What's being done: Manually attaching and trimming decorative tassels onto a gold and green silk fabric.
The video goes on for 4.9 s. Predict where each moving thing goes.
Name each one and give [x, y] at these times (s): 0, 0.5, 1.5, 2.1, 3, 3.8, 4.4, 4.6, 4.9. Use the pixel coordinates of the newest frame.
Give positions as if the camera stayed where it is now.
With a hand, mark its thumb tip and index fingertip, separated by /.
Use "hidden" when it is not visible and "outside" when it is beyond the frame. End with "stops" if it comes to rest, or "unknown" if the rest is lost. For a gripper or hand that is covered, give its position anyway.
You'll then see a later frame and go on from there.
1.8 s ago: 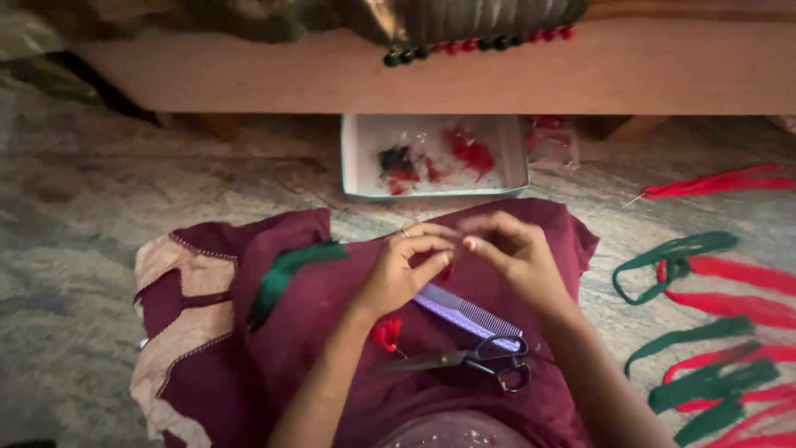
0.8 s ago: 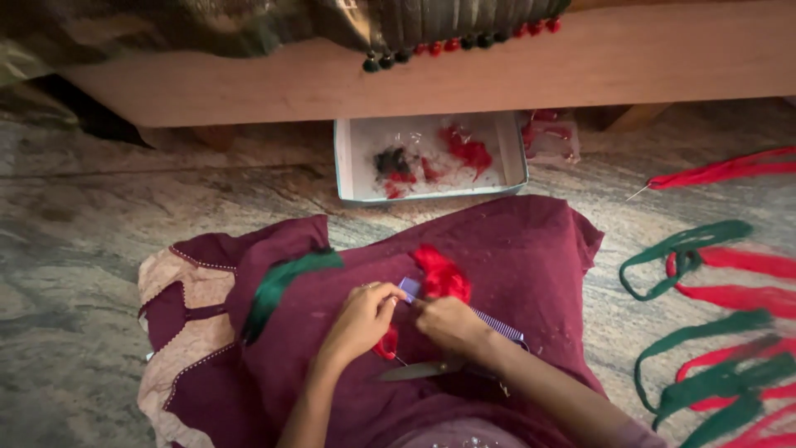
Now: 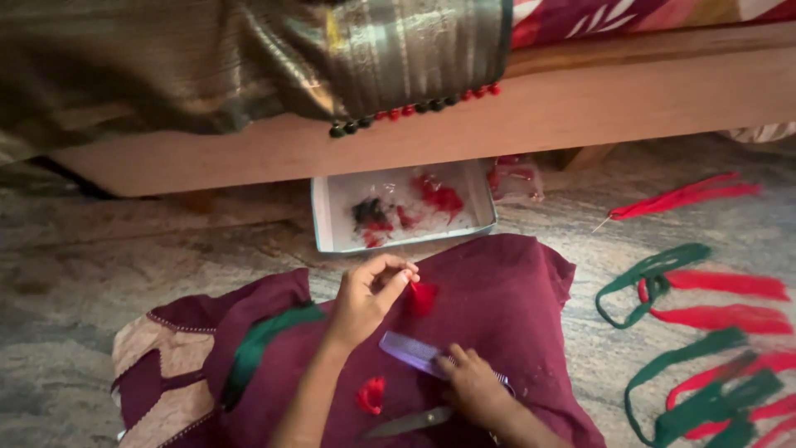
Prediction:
purple comb: [429, 360] [468, 395] [570, 259] [537, 264] [523, 302] [456, 366] stops
red thread bundle with needle: [422, 296] [448, 306] [487, 321] [482, 326] [473, 331] [367, 293] [377, 232] [380, 224] [387, 224]
left hand: [406, 274]/[413, 272] [503, 231]/[508, 230] [423, 347]/[430, 348] [429, 344]/[431, 334] [420, 345]/[419, 339] [356, 235]/[365, 229] [348, 168]/[358, 167] [329, 133]/[332, 134] [331, 138]/[326, 145]
right hand: [446, 390]/[440, 351] [489, 408]/[476, 370] [564, 303]/[567, 293] [544, 311]/[546, 287] [554, 344]/[543, 319] [449, 277]/[453, 269] [382, 171]/[381, 170] [379, 161]/[374, 158] [374, 179]/[373, 175]

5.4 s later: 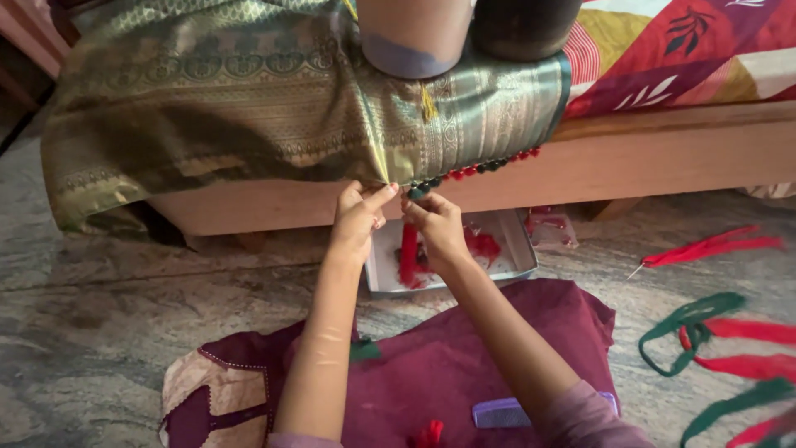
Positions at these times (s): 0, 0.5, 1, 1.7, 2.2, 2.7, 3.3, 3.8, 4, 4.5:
red thread bundle with needle: [408, 253] [418, 254] [414, 254] [417, 251] [413, 246] [407, 250] [426, 248] [421, 241] [416, 245] [410, 252]
left hand: [392, 186]/[380, 187] [391, 183]/[379, 180] [392, 183]/[380, 181] [390, 180]/[375, 177] [390, 181]/[377, 181] [390, 169]/[393, 175] [392, 176]/[391, 182] [392, 174]/[394, 180] [392, 174]/[395, 181] [388, 168]/[392, 173]

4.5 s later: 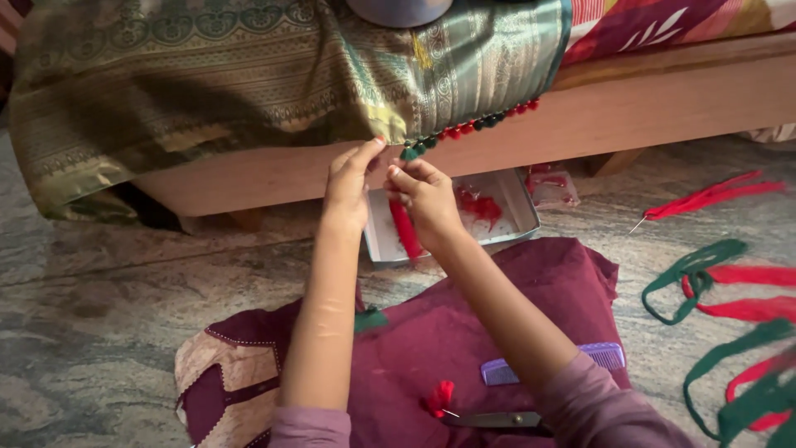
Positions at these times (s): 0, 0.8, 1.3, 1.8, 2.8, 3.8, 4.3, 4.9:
red thread bundle with needle: [404, 229] [402, 225] [397, 244] [404, 244] [403, 236] [408, 243] [407, 233] [397, 225]
left hand: [376, 143]/[381, 147] [387, 138]/[386, 149] [372, 147]/[385, 147] [385, 151]/[384, 160] stops

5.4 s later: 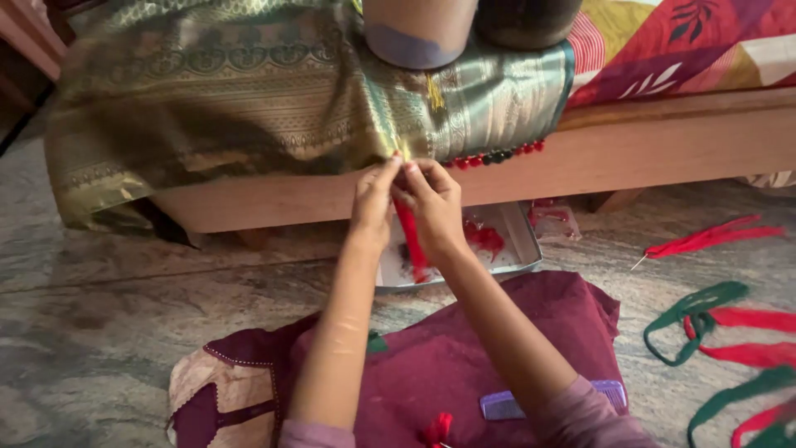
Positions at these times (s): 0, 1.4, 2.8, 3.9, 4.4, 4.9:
red thread bundle with needle: [409, 235] [410, 260] [419, 234] [421, 120] [417, 108] [441, 106]
left hand: [394, 159]/[405, 168] [415, 167]/[424, 173] [405, 172]/[415, 166] [394, 186]/[417, 177] [396, 186]/[414, 179] [405, 190]/[396, 179]
right hand: [412, 167]/[404, 167] [416, 149]/[411, 145] [420, 134]/[413, 132] outside unknown

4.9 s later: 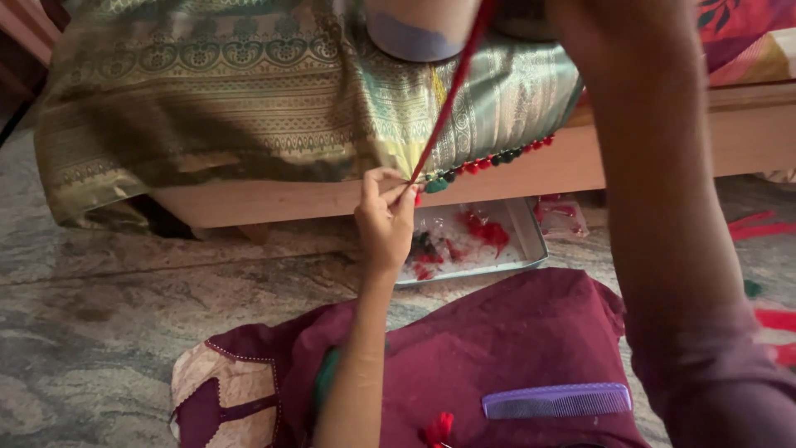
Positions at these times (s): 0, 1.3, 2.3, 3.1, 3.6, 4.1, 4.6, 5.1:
purple comb: [557, 402] [557, 402] [540, 402] [495, 216] [490, 222] [504, 231] [496, 242] [520, 401]
red thread bundle with needle: [450, 100] [410, 214] [407, 223] [398, 232] [411, 241] [404, 231] [409, 250] [403, 237]
left hand: [411, 187]/[402, 176] [399, 201]/[391, 185] [405, 181]/[413, 191] [393, 182]/[398, 186] [394, 182]/[397, 188] [398, 187]/[397, 207] [396, 190]/[406, 202] [403, 209]/[414, 212]

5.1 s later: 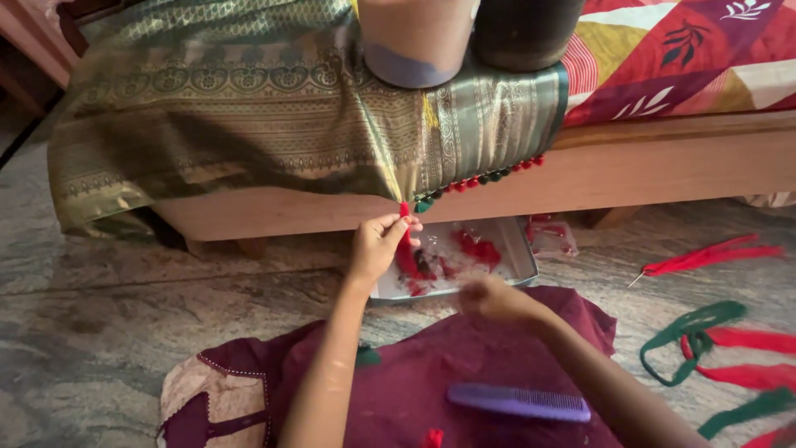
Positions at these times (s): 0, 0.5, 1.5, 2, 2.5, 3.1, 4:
gold thread strands: [429, 112] [429, 112] [429, 112] [429, 112] [429, 114] [429, 115] [430, 133]
left hand: [405, 220]/[415, 223] [402, 225]/[407, 220] [409, 210]/[410, 207] stops
right hand: [465, 309]/[459, 309] [403, 210]/[396, 217] [459, 176]/[456, 167] [447, 122]/[443, 122] [404, 96]/[406, 91] [437, 112]/[437, 108] [449, 141]/[446, 139]

